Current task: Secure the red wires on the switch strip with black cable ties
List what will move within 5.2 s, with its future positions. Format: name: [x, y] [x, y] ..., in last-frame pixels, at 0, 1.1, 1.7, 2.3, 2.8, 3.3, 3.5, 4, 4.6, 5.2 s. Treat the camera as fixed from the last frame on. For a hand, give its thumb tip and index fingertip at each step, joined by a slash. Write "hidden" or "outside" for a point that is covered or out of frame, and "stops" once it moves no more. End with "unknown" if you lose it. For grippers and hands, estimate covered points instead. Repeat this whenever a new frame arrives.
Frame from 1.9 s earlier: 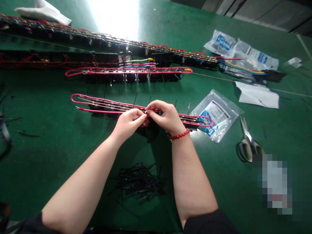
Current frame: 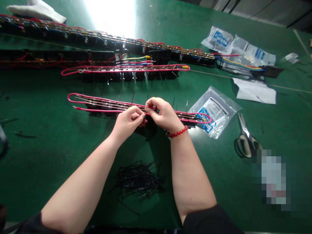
left hand: [148, 114]/[143, 117] [146, 113]/[146, 112] [145, 115]/[146, 115] [146, 114]/[146, 113] [145, 115]/[146, 111] stops
right hand: [147, 109]/[147, 110] [143, 110]/[144, 112] [145, 108]/[147, 110] [144, 108]/[148, 111] [143, 107]/[148, 109] [144, 109]/[147, 111] [144, 109]/[146, 110] [145, 108]/[147, 109] [145, 110]/[144, 114] [144, 121]/[146, 126]

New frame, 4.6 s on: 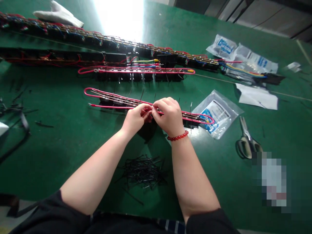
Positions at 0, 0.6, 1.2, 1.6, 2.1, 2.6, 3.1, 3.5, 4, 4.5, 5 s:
black switch strip with looped red wires: [148, 109] [150, 109] [150, 108] [150, 108] [149, 109] [150, 108] [149, 108] [149, 108] [146, 109] [151, 134] [149, 146]
black cable tie: [152, 109] [151, 115] [151, 114] [151, 113] [151, 114] [151, 114] [151, 115] [151, 115] [153, 116] hidden hidden
left hand: [151, 111]/[152, 109] [150, 112]/[152, 108] [150, 112]/[152, 109] [148, 114]/[153, 108] [149, 113]/[154, 109] [149, 113]/[153, 109] [149, 113]/[151, 110] [149, 113]/[151, 110] [150, 115]/[152, 111] [142, 137]/[144, 124] [129, 149]/[131, 139]
right hand: [153, 107]/[152, 110] [151, 117]/[152, 122] [151, 118]/[152, 123] [151, 116]/[151, 120] [152, 116]/[152, 120] [152, 117]/[154, 122] [152, 118]/[155, 123] [152, 118]/[155, 123] [153, 118]/[157, 122] [165, 136]/[169, 140] [162, 158]/[165, 162]

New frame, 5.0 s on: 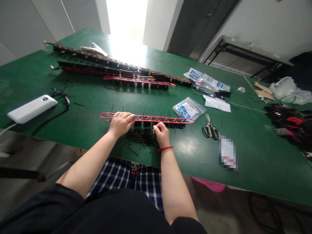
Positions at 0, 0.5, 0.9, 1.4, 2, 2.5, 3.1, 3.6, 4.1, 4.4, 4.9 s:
black cable tie: [132, 150] [132, 150] [132, 150] [132, 150] [132, 150] [132, 150] [133, 151] [133, 151] [149, 134] [148, 128] [147, 130]
right hand: [154, 126]/[156, 130] [156, 126]/[158, 129] [153, 127]/[156, 131] [153, 129]/[155, 132] [154, 128]/[155, 132] [156, 131]/[157, 132] [138, 155]/[138, 154] [138, 153]/[138, 156] [152, 134]/[152, 136] [152, 129]/[152, 130] [152, 130]/[151, 130]

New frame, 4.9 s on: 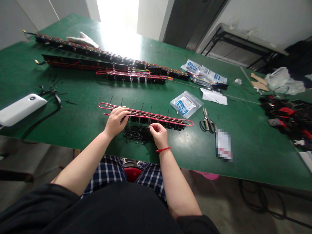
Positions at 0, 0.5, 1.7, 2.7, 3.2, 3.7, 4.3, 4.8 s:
black cable tie: [145, 127] [145, 126] [144, 126] [150, 126] [152, 126] stops
left hand: [128, 116]/[131, 113] [139, 127]/[139, 126] [138, 125]/[138, 127] [139, 125]/[139, 127] [126, 114]/[128, 116] [122, 117]/[122, 116] [124, 115]/[125, 115] [126, 112]/[126, 108]
right hand: [150, 126]/[149, 126] [150, 126]/[150, 126] [149, 126]/[149, 125] [155, 124]/[155, 124] [157, 125]/[157, 126] stops

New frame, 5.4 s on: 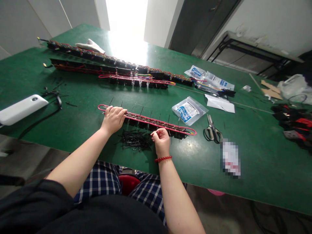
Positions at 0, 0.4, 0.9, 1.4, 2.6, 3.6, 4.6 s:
left hand: [125, 115]/[128, 111] [127, 116]/[126, 115] [127, 119]/[130, 114] [121, 120]/[131, 115] [127, 120]/[128, 115] [128, 121]/[131, 117] [133, 121]/[133, 115]

